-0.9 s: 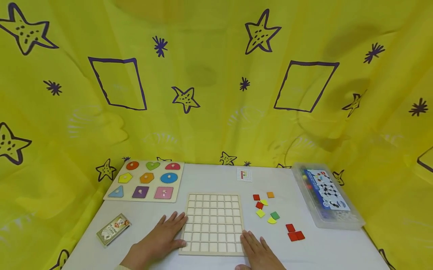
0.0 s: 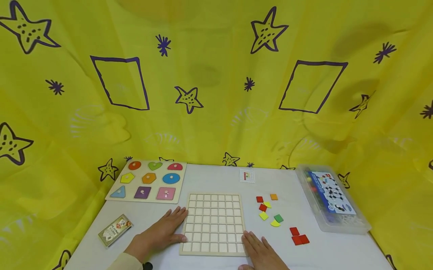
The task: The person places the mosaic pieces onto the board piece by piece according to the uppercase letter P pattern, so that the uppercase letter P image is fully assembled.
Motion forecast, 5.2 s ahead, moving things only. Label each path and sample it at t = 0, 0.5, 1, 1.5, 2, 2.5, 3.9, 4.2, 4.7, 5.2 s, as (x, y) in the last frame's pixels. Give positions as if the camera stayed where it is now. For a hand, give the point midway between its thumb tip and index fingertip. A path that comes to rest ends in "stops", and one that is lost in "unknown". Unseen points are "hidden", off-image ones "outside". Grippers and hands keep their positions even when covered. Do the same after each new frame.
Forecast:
yellow square tile: (267, 204) (267, 204) (267, 204) (267, 204) (267, 204) (273, 206) (273, 206) (272, 204) (271, 198) (247, 192)
right hand: (242, 253) (246, 250) (269, 220) (276, 208) (271, 206) (277, 204) (277, 207) (277, 205) (275, 199) (251, 194)

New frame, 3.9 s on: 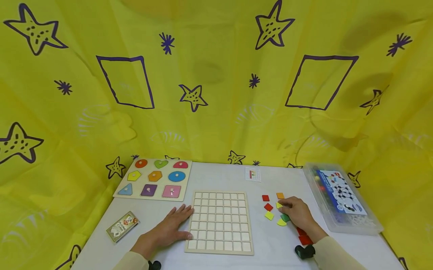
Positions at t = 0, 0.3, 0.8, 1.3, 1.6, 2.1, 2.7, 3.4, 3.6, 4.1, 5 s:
yellow square tile: (279, 205) (278, 203) (277, 197) (252, 191) (236, 193) (229, 199) stops
right hand: (283, 206) (283, 205) (281, 199) (256, 193) (239, 194) (232, 200) (231, 203) (231, 204) (232, 204) (233, 201) (256, 190)

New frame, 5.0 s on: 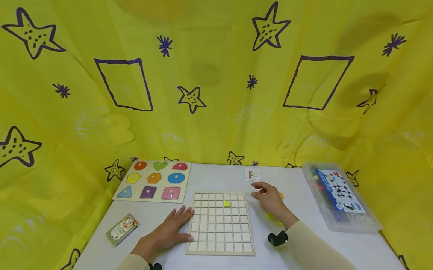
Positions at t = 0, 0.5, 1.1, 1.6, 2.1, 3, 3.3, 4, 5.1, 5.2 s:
orange square tile: (281, 196) (281, 196) (281, 196) (278, 197) (277, 197) (268, 190) (253, 188) (226, 193) (220, 202) (220, 202)
right hand: (256, 190) (283, 189) (287, 196) (285, 198) (284, 198) (273, 190) (259, 189) (231, 195) (225, 204) (225, 204)

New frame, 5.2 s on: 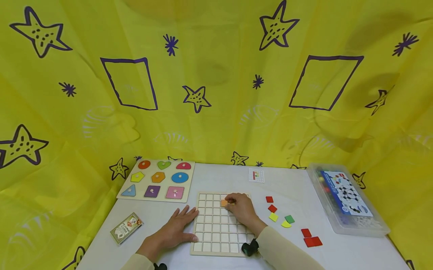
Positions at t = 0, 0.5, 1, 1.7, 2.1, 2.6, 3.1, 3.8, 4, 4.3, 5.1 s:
red square tile: (269, 200) (269, 200) (269, 200) (269, 200) (269, 200) (269, 200) (270, 197) (270, 191) (267, 189) (258, 188) (236, 188)
right hand: (229, 204) (228, 204) (229, 203) (246, 194) (268, 191) (273, 196) (274, 198) (275, 192) (271, 190) (263, 188) (241, 190)

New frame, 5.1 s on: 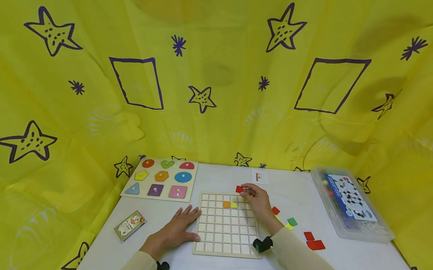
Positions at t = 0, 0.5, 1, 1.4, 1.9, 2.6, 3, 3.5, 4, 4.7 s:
red square tile: (239, 189) (229, 192) (223, 197) (221, 200) (220, 203) stops
right hand: (244, 191) (233, 193) (227, 198) (225, 202) (224, 205) (223, 204) (224, 201) (232, 197) (250, 197) (279, 206)

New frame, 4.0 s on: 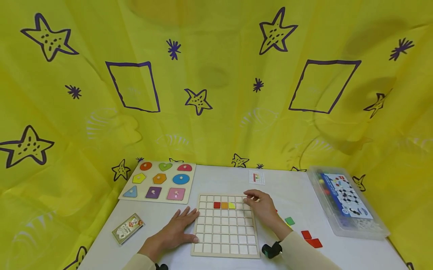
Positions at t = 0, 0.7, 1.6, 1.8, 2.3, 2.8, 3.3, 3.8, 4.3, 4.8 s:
red square tile: (272, 210) (272, 211) (269, 205) (269, 204) (269, 204) (267, 198) (254, 196) (237, 199) (224, 202) (220, 208)
right hand: (248, 197) (276, 206) (275, 205) (274, 205) (274, 206) (272, 200) (260, 198) (241, 200) (228, 203) (223, 209)

